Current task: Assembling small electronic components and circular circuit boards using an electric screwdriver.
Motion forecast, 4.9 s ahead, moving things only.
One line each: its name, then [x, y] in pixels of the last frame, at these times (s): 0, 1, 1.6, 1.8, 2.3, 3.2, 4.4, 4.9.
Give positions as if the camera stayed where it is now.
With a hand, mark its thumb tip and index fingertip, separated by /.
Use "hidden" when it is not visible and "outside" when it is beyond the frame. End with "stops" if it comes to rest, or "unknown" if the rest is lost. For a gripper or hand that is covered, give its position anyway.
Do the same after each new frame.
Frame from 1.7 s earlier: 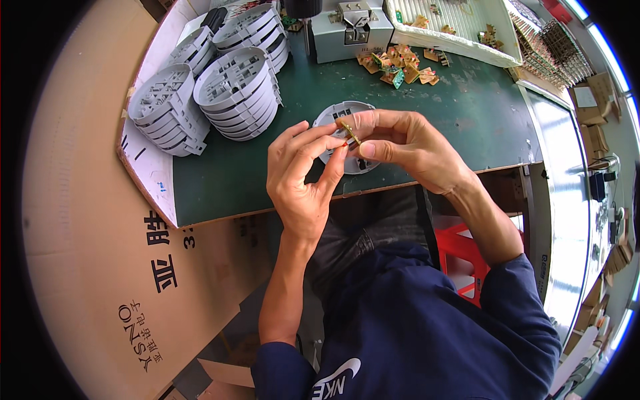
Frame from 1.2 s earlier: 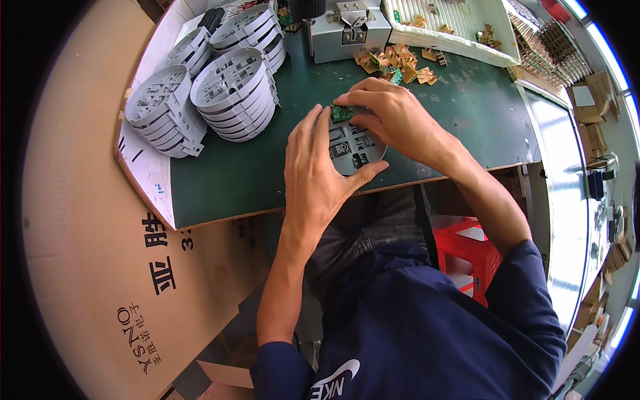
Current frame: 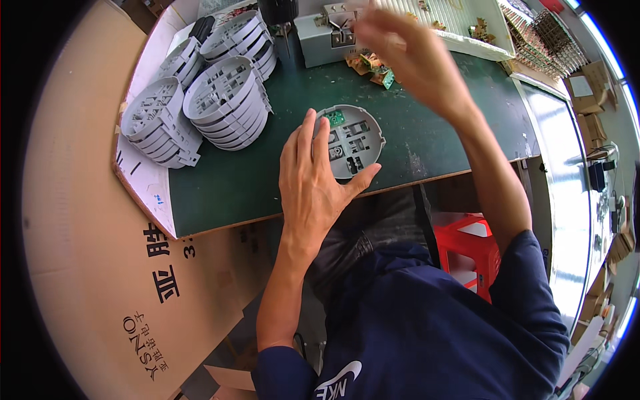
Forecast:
round gray plastic housing: [347, 142] [347, 141] [347, 140] [347, 140] [348, 139] [426, 107] [571, 186] [571, 186]
round gray plastic housing: [219, 88] [219, 88] [219, 88] [219, 88] [219, 88] [221, 85] [316, 122] [316, 132]
small green circuit board: hidden hidden hidden hidden hidden hidden [420, 74] [399, 111]
black electric screwdriver: [278, 12] outside [341, 18] [335, 18] [319, 17] outside stops
right hand: [359, 38]/[359, 33] outside [295, 12]/outside [289, 20]/[295, 8] [275, 30]/[289, 21] [432, 116]/[425, 99] [421, 81]/[420, 67] [400, 122]/[396, 104]

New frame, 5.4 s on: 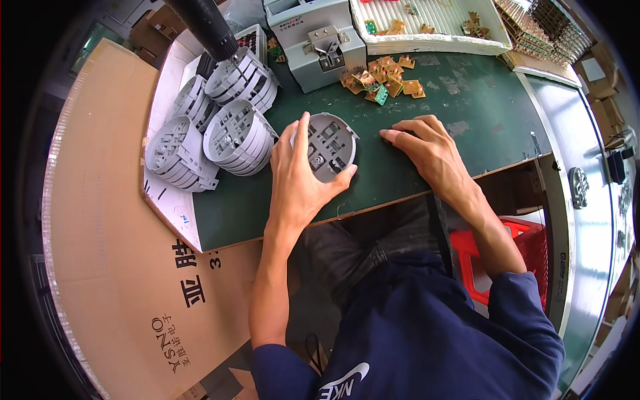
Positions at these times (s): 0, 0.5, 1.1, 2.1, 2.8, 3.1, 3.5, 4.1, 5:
round gray plastic housing: [325, 147] [315, 148] [337, 156] [338, 157] [339, 158] [340, 157] [334, 164] [334, 164] [339, 168]
small green circuit board: [399, 128] [404, 129] [388, 131] [367, 135] [321, 139] [323, 138] [330, 129] [325, 144] [329, 144]
left hand: [348, 170]/[303, 115] [253, 153]/[324, 112] [356, 179]/[333, 132] [356, 165]/[334, 141] [367, 179]/[313, 136] [369, 179]/[314, 136] [352, 166]/[321, 138] [331, 156]/[323, 149] [373, 186]/[321, 144]
right hand: [400, 147]/[388, 130] [406, 143]/[402, 120] [389, 146]/[379, 120] [375, 149]/[364, 125] [337, 141]/[325, 127] [337, 140]/[325, 125] [340, 137]/[331, 124] [338, 150]/[332, 136] [345, 148]/[332, 129]

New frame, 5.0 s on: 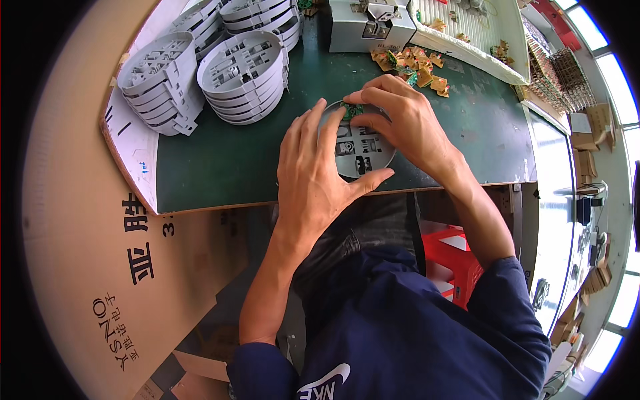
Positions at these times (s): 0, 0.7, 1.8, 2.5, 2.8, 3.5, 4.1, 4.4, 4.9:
round gray plastic housing: [357, 140] [359, 139] [355, 138] [357, 137] [358, 136] [357, 135] [362, 135] [356, 131] [547, 140]
round gray plastic housing: [241, 63] [241, 63] [241, 63] [241, 63] [241, 63] [241, 63] [243, 64] [249, 56] [341, 124]
black electric screwdriver: outside outside [399, 1] [398, 15] [397, 17] [381, 7] outside outside outside
right hand: [359, 121]/[352, 97] [393, 94]/[382, 70] outside outside outside [323, 8]/outside [365, 2]/outside [341, 174]/[336, 117] [557, 149]/[550, 139]

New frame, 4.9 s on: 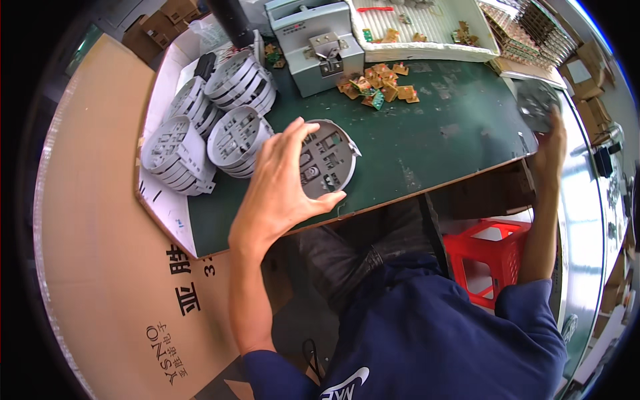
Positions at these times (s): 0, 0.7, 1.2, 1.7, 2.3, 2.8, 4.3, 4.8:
round gray plastic housing: [537, 105] [578, 242] stops
round gray plastic housing: [322, 159] [333, 156] [306, 180] [288, 200] outside hidden hidden hidden
round gray plastic housing: [234, 135] [234, 135] [234, 135] [234, 135] [234, 135] [234, 135] [342, 161] [310, 166]
small green circuit board: hidden hidden [405, 96] [428, 96] [424, 90] [420, 86] stops
left hand: [331, 193]/[310, 125] [299, 166]/[347, 122] [249, 177]/[322, 139] [242, 207]/[307, 156] outside [229, 281]/[204, 240] [355, 204]/[342, 127] [252, 167]/[312, 131]
right hand: [552, 110]/[543, 102] [545, 117]/[545, 97] [410, 105]/[407, 87] [428, 105]/[427, 92] [432, 89]/[435, 80] [423, 89]/[425, 78] [419, 95]/[412, 79] [420, 94]/[416, 78]

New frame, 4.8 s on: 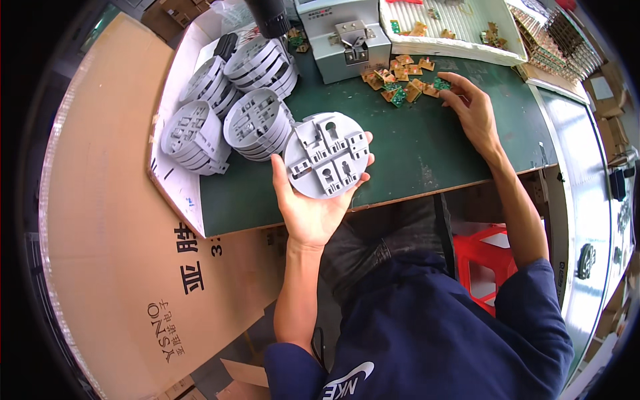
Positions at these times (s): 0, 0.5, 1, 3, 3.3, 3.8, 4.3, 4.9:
round gray plastic housing: [326, 155] [333, 155] [361, 143] stops
small green circuit board: [441, 84] [425, 131] [419, 129] [343, 124] stops
left hand: [266, 153]/[331, 120] [284, 157]/[335, 124] [390, 159]/[374, 121] [389, 165]/[331, 121] [387, 165]/[332, 123] [386, 164]/[333, 122] [384, 165]/[326, 119] [387, 166]/[338, 128]
right hand: [443, 92]/[439, 75] [432, 141]/[422, 117] [420, 141]/[408, 119] [357, 127]/[343, 111] [361, 127]/[352, 111] [357, 120]/[348, 104] [353, 123]/[347, 108] [360, 124]/[352, 104]

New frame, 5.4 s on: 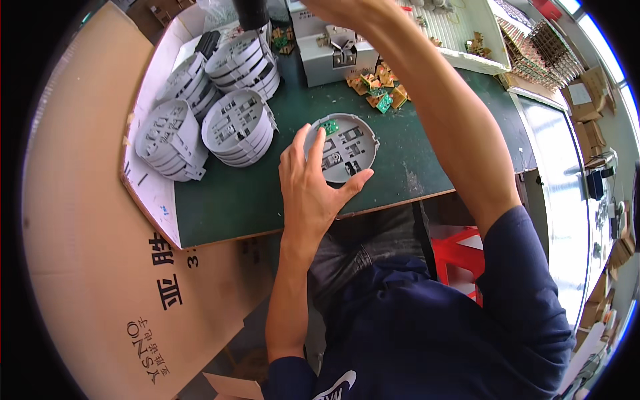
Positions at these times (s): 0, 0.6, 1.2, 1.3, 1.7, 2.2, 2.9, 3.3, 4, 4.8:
round gray plastic housing: [341, 148] [341, 150] [342, 149] [342, 149] hidden hidden [338, 150] [338, 150] [565, 176] [570, 209]
round gray plastic housing: [233, 120] [233, 120] [233, 120] [233, 120] [233, 120] [233, 120] [233, 120] [237, 120] [349, 152] [325, 179]
black electric screwdriver: [252, 13] outside [342, 28] [338, 32] [338, 38] [327, 45] [339, 26] [300, 6] stops
right hand: outside outside [285, 18]/outside [288, 20]/outside [285, 26]/[292, 12] [276, 49]/[294, 47] [288, 12]/[300, 16] [335, 174]/[326, 125] [574, 175]/[574, 172] [414, 102]/[413, 88]

